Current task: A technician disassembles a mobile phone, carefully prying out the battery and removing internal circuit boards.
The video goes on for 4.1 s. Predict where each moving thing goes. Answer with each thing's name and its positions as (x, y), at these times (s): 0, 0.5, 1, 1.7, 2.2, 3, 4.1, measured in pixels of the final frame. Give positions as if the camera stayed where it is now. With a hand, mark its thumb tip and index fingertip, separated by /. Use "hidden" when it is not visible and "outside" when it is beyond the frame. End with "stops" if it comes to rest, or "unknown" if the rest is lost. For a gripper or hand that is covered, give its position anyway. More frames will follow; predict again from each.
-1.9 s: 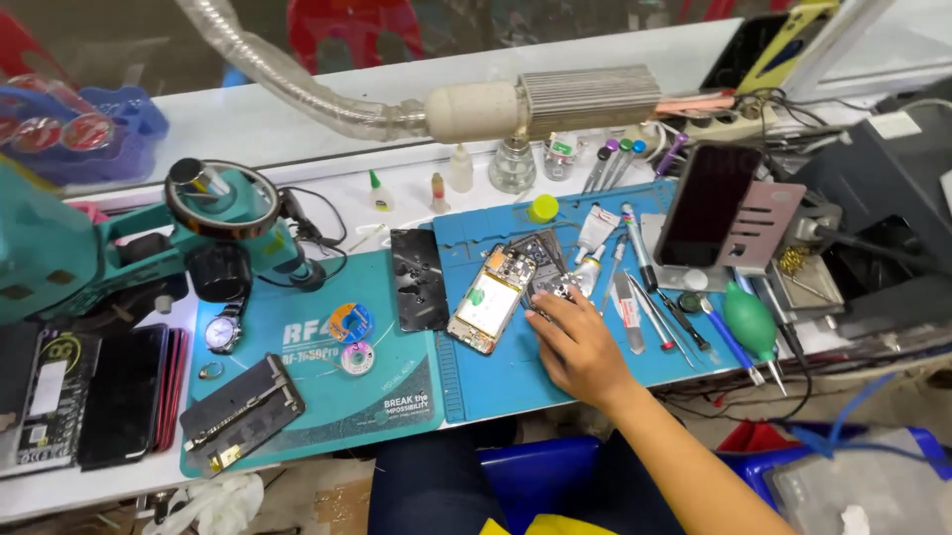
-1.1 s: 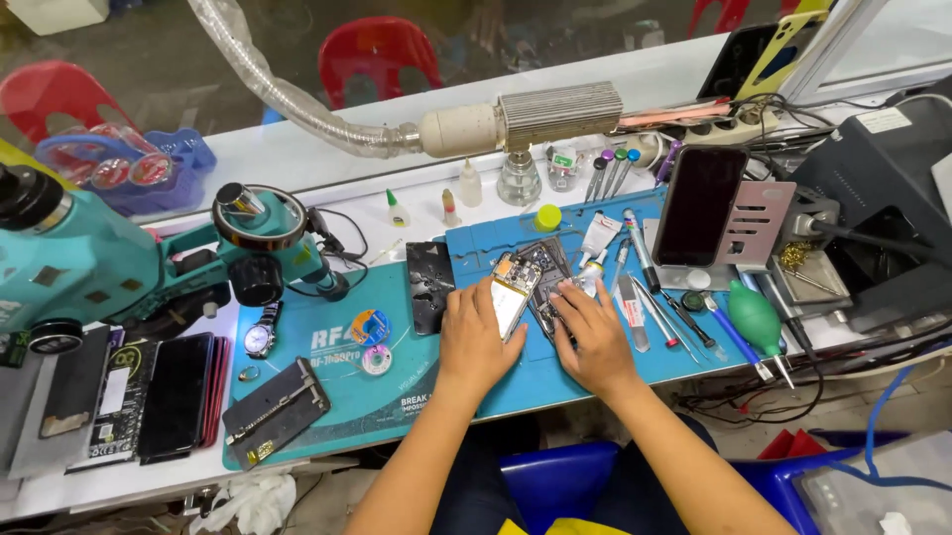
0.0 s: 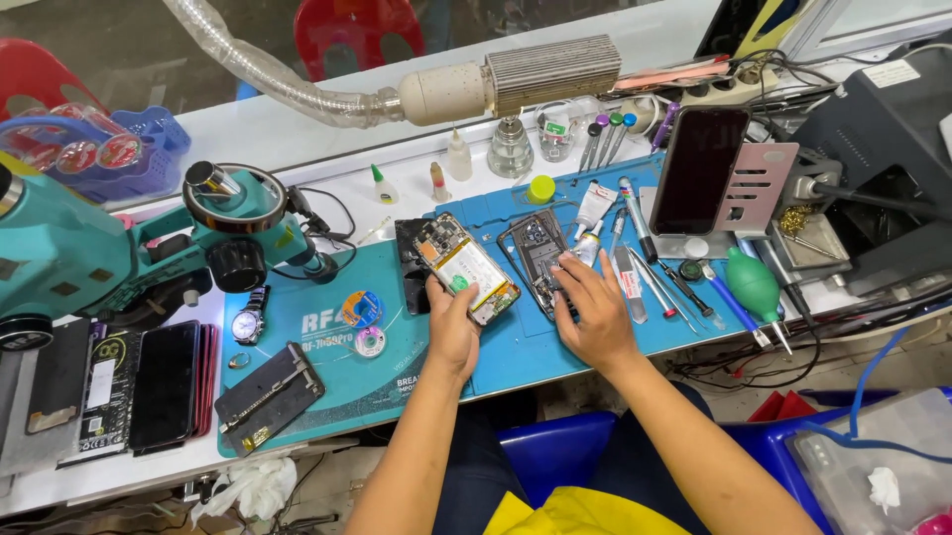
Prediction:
opened phone with exposed battery: (466, 270) (478, 271) (455, 256) (461, 254) (458, 255) (449, 254) (465, 251)
flat metal pry tool with red and white label: (629, 284) (629, 284) (629, 284) (629, 284) (629, 284) (628, 279) (589, 267)
left hand: (473, 280)/(452, 263) (490, 305)/(454, 275) (475, 287)/(439, 259) (498, 294)/(441, 254) (490, 291)/(434, 253) (486, 289)/(439, 247) (517, 279)/(443, 241)
right hand: (556, 292)/(549, 271) (551, 299)/(542, 280) (552, 293)/(546, 276) (532, 279)/(529, 270) (534, 280)/(530, 273) (628, 305)/(642, 316) (551, 271)/(561, 263)

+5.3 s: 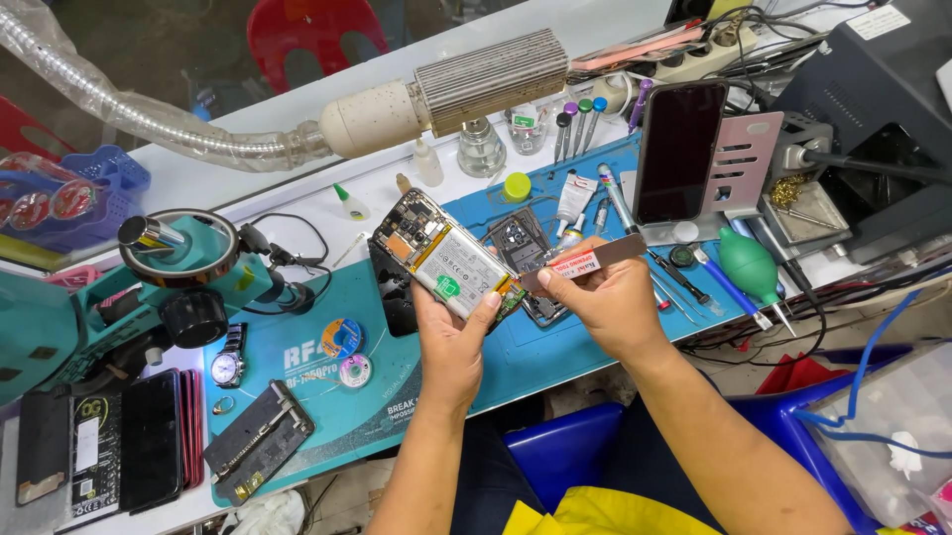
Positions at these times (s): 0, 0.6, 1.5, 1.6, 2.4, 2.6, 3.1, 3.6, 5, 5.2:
flat metal pry tool with red and white label: (582, 263) (580, 267) (580, 277) (580, 278) (587, 282) (589, 281) (589, 292) (586, 291) (596, 289) (596, 292)
right hand: (545, 274)/(555, 264) (539, 276)/(550, 265) (540, 276)/(559, 268) (541, 275)/(560, 268) (542, 280)/(564, 277) (543, 281)/(564, 277) (545, 284)/(569, 285) (541, 284)/(564, 285) (554, 279)/(577, 276) (559, 282)/(577, 279)

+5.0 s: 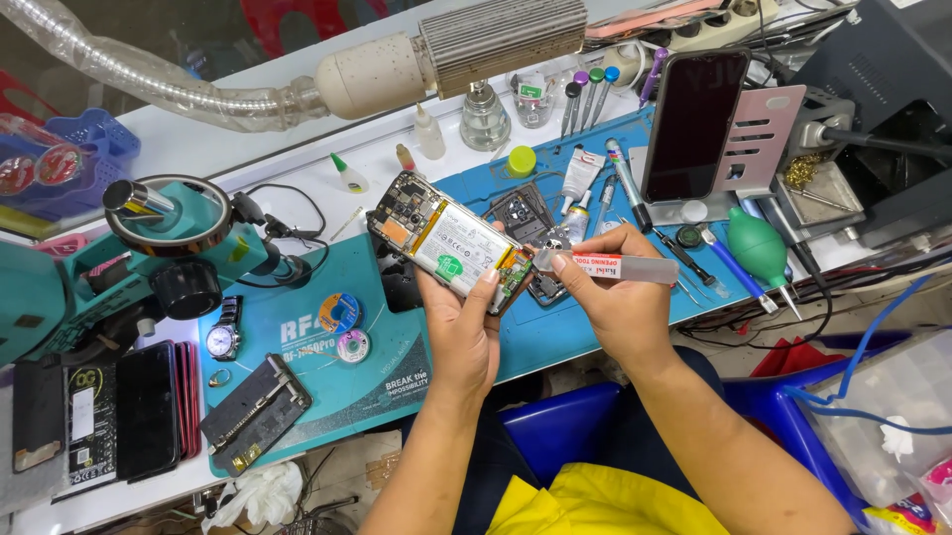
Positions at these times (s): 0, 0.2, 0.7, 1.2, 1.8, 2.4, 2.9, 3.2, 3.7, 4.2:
opened phone with exposed battery: (451, 242) (449, 239) (469, 246) (456, 240) (449, 242) (455, 238) (458, 240) (465, 243) (463, 239) (474, 242)
flat metal pry tool with red and white label: (604, 266) (604, 269) (610, 276) (611, 276) (610, 285) (615, 313) (619, 295) (625, 281) (618, 291) (618, 300)
left hand: (495, 270)/(428, 228) (493, 272)/(426, 224) (504, 290)/(457, 225) (511, 291)/(439, 225) (524, 287)/(434, 227) (527, 275)/(454, 226) (527, 269)/(460, 226) (527, 268)/(463, 224) (526, 270)/(462, 225) (521, 271)/(473, 228)
right hand: (560, 256)/(583, 253) (565, 259)/(584, 256) (558, 260)/(581, 262) (574, 263)/(595, 266) (555, 271)/(579, 273) (558, 293)/(575, 298) (569, 283)/(584, 282) (580, 276)/(598, 273) (568, 283)/(583, 277) (564, 291)/(581, 289)

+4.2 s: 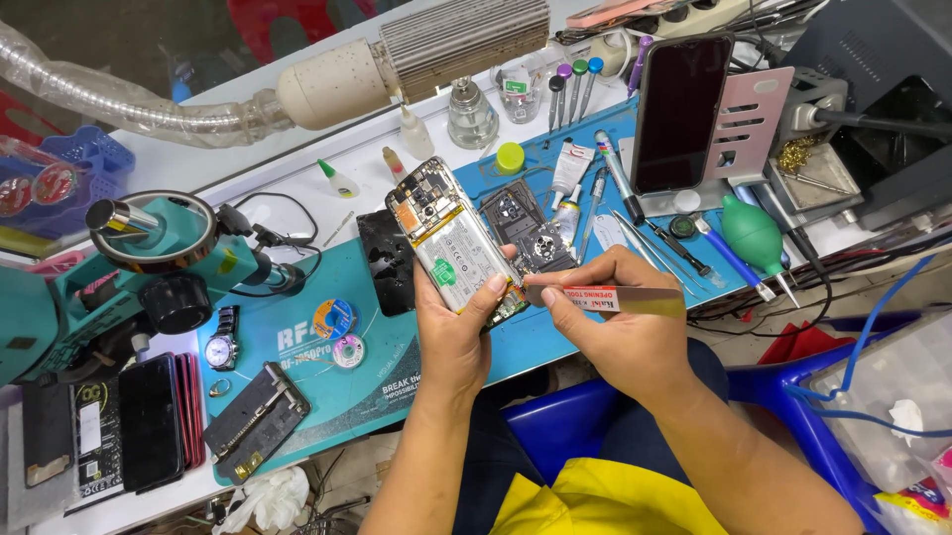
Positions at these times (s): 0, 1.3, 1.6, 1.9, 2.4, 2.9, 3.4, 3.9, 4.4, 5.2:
opened phone with exposed battery: (455, 245) (455, 241) (456, 243) (455, 242) (460, 245) (455, 248) (448, 262) (467, 263) (422, 271) (382, 291)
flat metal pry tool with red and white label: (602, 299) (596, 298) (594, 293) (595, 273) (590, 264) (599, 283) (605, 288) (601, 288) (582, 298) (537, 317)
small translucent squeeze bottle: (415, 135) (415, 135) (415, 135) (415, 135) (415, 135) (415, 135) (415, 135) (415, 135) (415, 135) (429, 148)
left hand: (503, 273)/(455, 231) (492, 264)/(462, 223) (489, 264)/(461, 226) (484, 265)/(458, 225) (482, 259)/(458, 221) (481, 264)/(448, 222) (496, 279)/(433, 240) (486, 276)/(459, 242) (463, 289)/(401, 254) (404, 305)/(353, 277)
right hand: (548, 292)/(564, 289) (548, 281)/(560, 282) (550, 278)/(561, 279) (554, 276)/(569, 268) (548, 273)/(560, 262) (553, 279)/(572, 273) (549, 273)/(566, 280) (546, 270)/(564, 280) (555, 283)/(563, 278) (432, 163)/(437, 127)

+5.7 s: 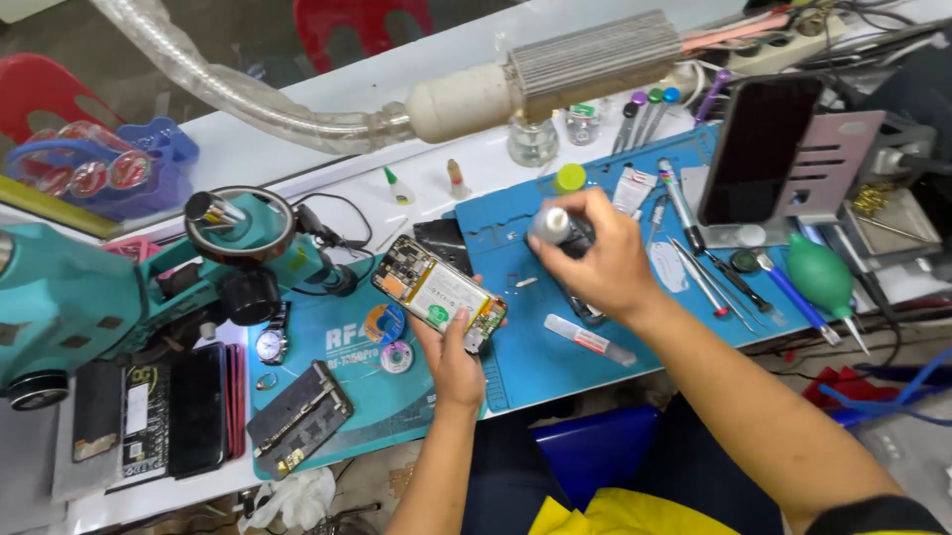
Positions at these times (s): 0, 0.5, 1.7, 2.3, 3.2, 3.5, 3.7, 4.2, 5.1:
opened phone with exposed battery: (439, 294) (497, 284) (489, 283) (455, 295) (448, 286) (452, 290) (454, 293) (459, 299) (489, 285)
small translucent squeeze bottle: (559, 229) (652, 345) (647, 342) (589, 248) (497, 163) stops
left hand: (466, 309)/(423, 276) (522, 297)/(472, 267) (517, 297)/(467, 268) (479, 307)/(437, 276) (474, 308)/(432, 277) (482, 306)/(424, 276) (491, 310)/(432, 277) (507, 312)/(440, 282) (548, 308)/(484, 268)
right hand: (534, 238)/(558, 210) (633, 356)/(630, 318) (625, 353)/(625, 315) (577, 263)/(586, 228) (607, 316)/(608, 312) (644, 429)/(657, 426) (651, 499)/(677, 493) (707, 306)/(716, 302) (603, 352)/(605, 344)

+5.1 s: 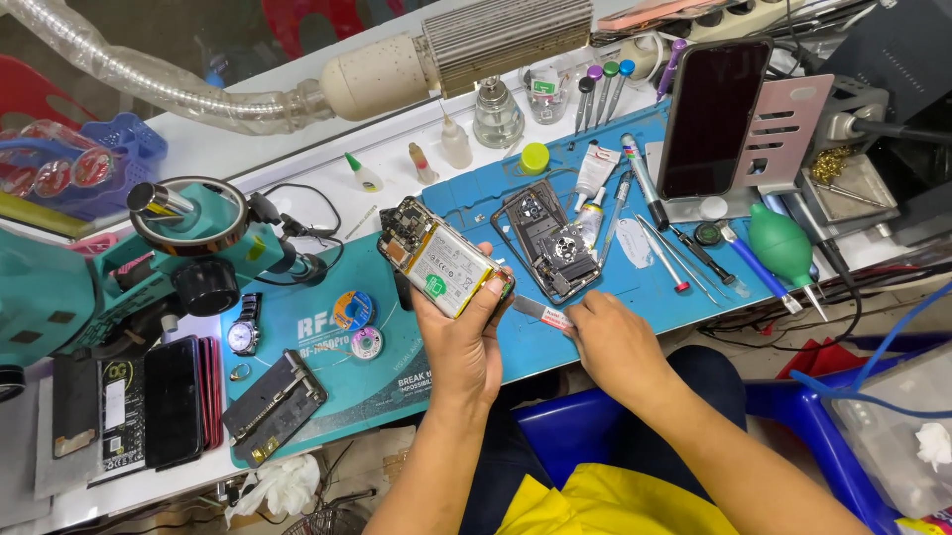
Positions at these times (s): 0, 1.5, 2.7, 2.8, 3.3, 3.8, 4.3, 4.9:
flat metal pry tool with red and white label: (553, 317) (593, 272) (588, 267) (587, 261) (590, 264) (592, 272) stops
left hand: (503, 283)/(442, 246) (496, 268)/(416, 254) (500, 266)/(412, 243) (503, 267)/(415, 244) (509, 267)/(418, 241) (514, 272)/(421, 248) stops
right hand: (571, 328)/(574, 320) (549, 269)/(578, 271) (542, 274)/(553, 257) (542, 268)/(553, 253) (546, 266)/(563, 260) (550, 264)/(576, 278) (555, 264)/(582, 279) (551, 265)/(579, 285)

